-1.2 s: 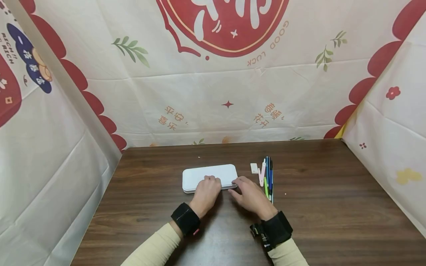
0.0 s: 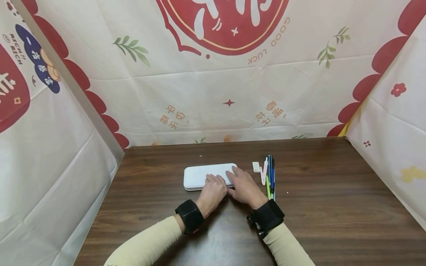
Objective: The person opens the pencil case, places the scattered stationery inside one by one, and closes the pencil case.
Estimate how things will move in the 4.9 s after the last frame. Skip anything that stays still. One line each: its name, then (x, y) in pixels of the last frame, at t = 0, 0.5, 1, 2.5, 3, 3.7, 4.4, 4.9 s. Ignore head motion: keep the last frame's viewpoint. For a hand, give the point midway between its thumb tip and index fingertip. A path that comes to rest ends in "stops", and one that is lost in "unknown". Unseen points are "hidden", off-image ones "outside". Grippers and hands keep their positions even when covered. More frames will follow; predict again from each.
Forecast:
left hand: (225, 178) (226, 178) (224, 181) (218, 180) (217, 176) (209, 184) (209, 192) (205, 193)
right hand: (234, 180) (234, 179) (236, 179) (236, 177) (237, 175) (237, 171) (237, 165) (235, 152)

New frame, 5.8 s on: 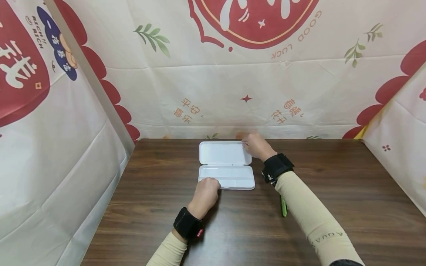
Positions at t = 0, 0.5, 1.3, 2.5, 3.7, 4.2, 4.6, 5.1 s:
gray-green pencil: hidden hidden hidden (289, 187) (294, 186) (294, 182) (288, 181) (277, 179)
right hand: (250, 145) (251, 146) (279, 160) (300, 180) (299, 182) (301, 176) (294, 174) (284, 171)

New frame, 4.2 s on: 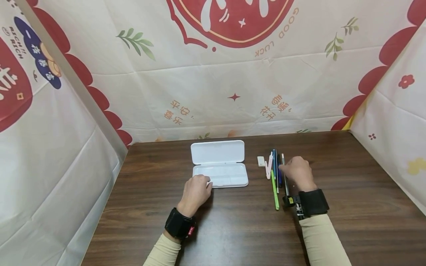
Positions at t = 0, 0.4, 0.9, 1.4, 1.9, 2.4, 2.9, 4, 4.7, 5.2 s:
gray-green pencil: (285, 176) (279, 175) (268, 175) (263, 174) (261, 173) (258, 171) (255, 169) (242, 169) (239, 163) (238, 163)
left hand: (217, 184) (216, 185) (217, 184) (215, 181) (213, 177) (216, 176) (226, 172) (241, 166) stops
right hand: (291, 170) (284, 168) (274, 166) (270, 164) (270, 164) (268, 163) (264, 163) (252, 165) (247, 164) (247, 163)

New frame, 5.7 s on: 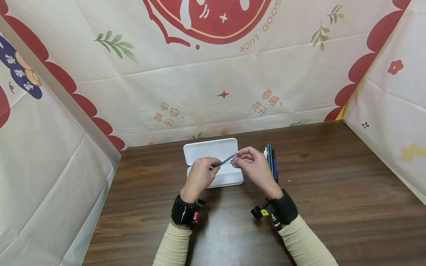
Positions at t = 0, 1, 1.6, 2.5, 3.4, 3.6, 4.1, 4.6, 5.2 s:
gray-green pencil: (224, 161) (217, 161) (217, 163) (218, 170) (218, 174) stops
left hand: (227, 166) (221, 164) (221, 167) (221, 171) stops
right hand: (242, 157) (259, 150) (264, 152) (265, 152) (265, 152) (265, 151) (268, 151) (275, 151) (280, 154)

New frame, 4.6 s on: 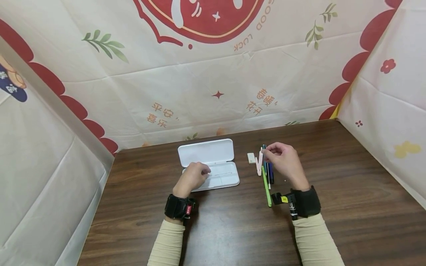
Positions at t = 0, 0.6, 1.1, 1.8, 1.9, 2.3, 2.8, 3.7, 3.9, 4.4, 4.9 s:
blue and black pen: (272, 170) (272, 170) (272, 170) (263, 167) (263, 166) (263, 166) (264, 166) (261, 161) (261, 160) (258, 158) (254, 155)
right hand: (271, 152) (276, 154) (276, 159) (275, 167) (276, 167) (276, 168) (276, 168) (274, 160) (273, 159) (271, 156) (269, 153)

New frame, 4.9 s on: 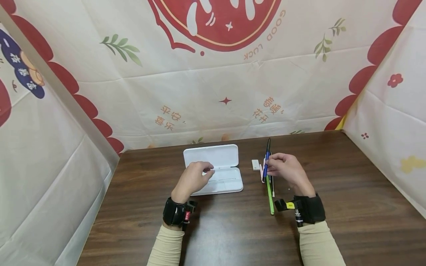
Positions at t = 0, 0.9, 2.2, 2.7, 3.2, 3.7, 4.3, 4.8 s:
blue and black pen: (267, 159) (262, 158) (252, 161) (246, 163) (237, 167) stops
left hand: (221, 171) (222, 168) (228, 168) (234, 170) (238, 173) stops
right hand: (274, 160) (269, 161) (259, 163) (252, 166) (244, 169) stops

